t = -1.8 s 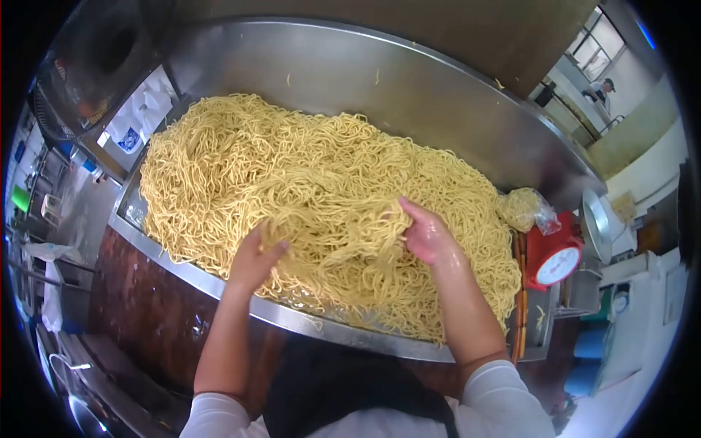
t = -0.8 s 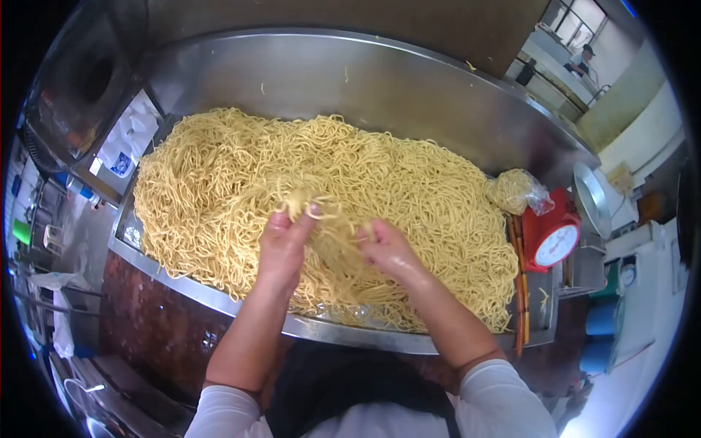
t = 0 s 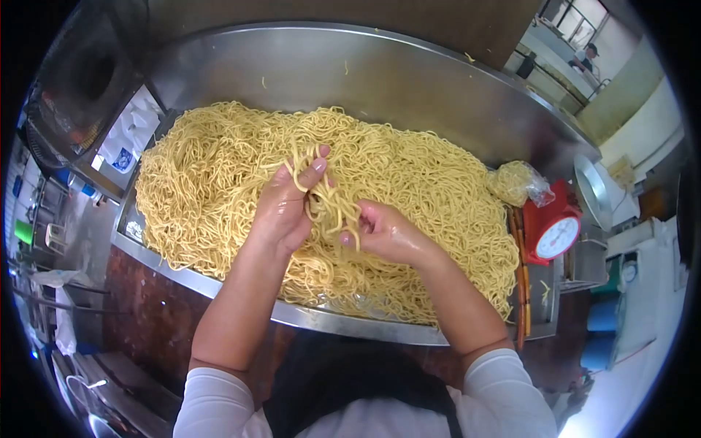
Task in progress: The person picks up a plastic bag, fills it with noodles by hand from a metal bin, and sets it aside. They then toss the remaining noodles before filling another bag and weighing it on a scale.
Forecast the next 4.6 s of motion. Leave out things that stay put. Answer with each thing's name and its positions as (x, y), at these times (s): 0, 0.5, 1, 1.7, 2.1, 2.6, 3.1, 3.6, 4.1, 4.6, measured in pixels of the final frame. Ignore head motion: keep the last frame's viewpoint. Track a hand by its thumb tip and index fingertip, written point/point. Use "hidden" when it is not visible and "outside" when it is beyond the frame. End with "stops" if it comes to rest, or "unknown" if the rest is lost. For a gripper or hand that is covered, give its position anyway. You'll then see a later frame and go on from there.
yellow noodles: (326, 203) (335, 220) (362, 246) (328, 228) (380, 277) (413, 191) (419, 239) (431, 213) (417, 197) (407, 195)
left hand: (321, 159)/(324, 148) (322, 188)/(329, 179) (333, 250)/(337, 252) (282, 210)/(270, 191) (381, 274)/(378, 257) (373, 168)/(376, 134) (370, 271)/(345, 264) (423, 244)/(411, 237) (396, 166)/(384, 153) (373, 182)/(364, 172)
right hand: (340, 235)/(342, 230) (342, 246)/(340, 233) (389, 229)/(387, 230) (368, 215)/(368, 206) (383, 273)/(389, 266) (459, 197)/(458, 168) (459, 228)/(461, 227) (444, 180)/(445, 173) (442, 249)/(441, 225) (440, 194)/(444, 193)

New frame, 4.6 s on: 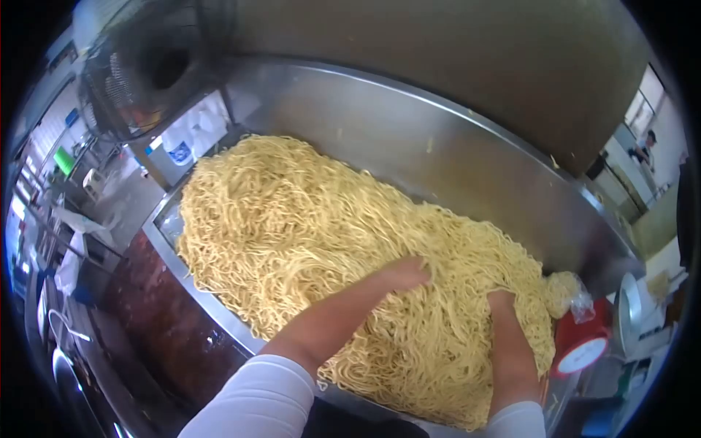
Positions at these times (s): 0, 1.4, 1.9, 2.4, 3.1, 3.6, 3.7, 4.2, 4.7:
yellow noodles: (455, 290) (358, 236) (346, 254) (329, 243) (338, 254) (331, 270) (323, 270) (350, 277) (342, 290)
left hand: (427, 276)/(420, 260) (326, 241)/(324, 226) (343, 311)/(334, 291) (327, 238)/(333, 242) (295, 248)/(302, 248) (325, 258)/(331, 254) (312, 236)/(323, 238) (350, 286)/(347, 270) (332, 263)/(353, 266)
right hand: (485, 292)/(490, 291) (423, 219)/(421, 205) (374, 214)/(381, 196) (315, 284)/(315, 270) (364, 238)/(374, 229) (323, 257)/(331, 247) (317, 267)/(331, 259) (358, 240)/(357, 247) (335, 314)/(347, 281)

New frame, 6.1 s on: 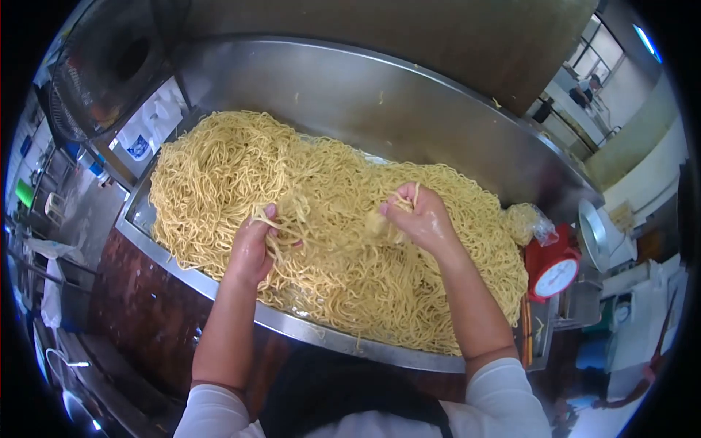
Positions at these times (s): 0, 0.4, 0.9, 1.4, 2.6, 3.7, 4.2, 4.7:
yellow noodles: (329, 224) (324, 241) (301, 260) (360, 226) (385, 201) (563, 182) (487, 203) (469, 284)
left hand: (264, 203)/(279, 214) (268, 267)/(254, 242) (288, 287)/(269, 247) (360, 247)/(351, 201) (372, 226)/(381, 175) (279, 230)/(278, 223) (436, 265)/(433, 197) (478, 263)/(474, 252)
right hand: (385, 203)/(391, 203) (394, 233)/(394, 220) (324, 268)/(325, 253) (368, 249)/(363, 218) (388, 198)/(395, 171) (574, 148)/(570, 138) (507, 177)/(499, 164) (469, 283)/(478, 259)

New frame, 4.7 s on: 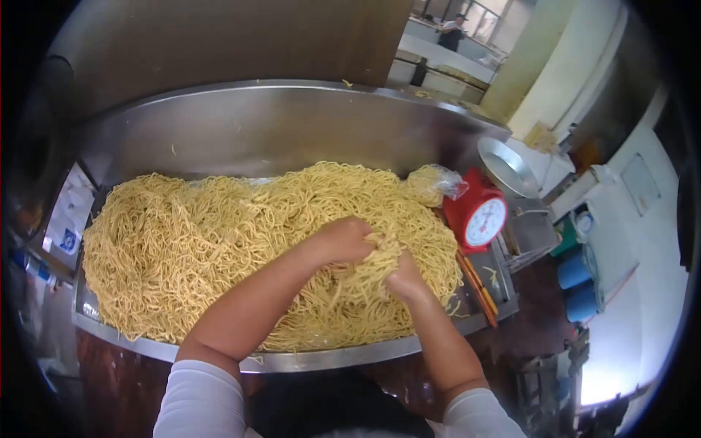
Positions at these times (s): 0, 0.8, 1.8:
yellow noodles: (372, 266) (456, 258) (447, 219)
clear plastic bag of noodles: (434, 184) (432, 186) (446, 194)
left hand: (367, 243)/(363, 234) (443, 168)/(438, 173) (452, 191)/(448, 197)
right hand: (366, 265)/(370, 239) (463, 271)/(459, 252) (445, 199)/(435, 196)

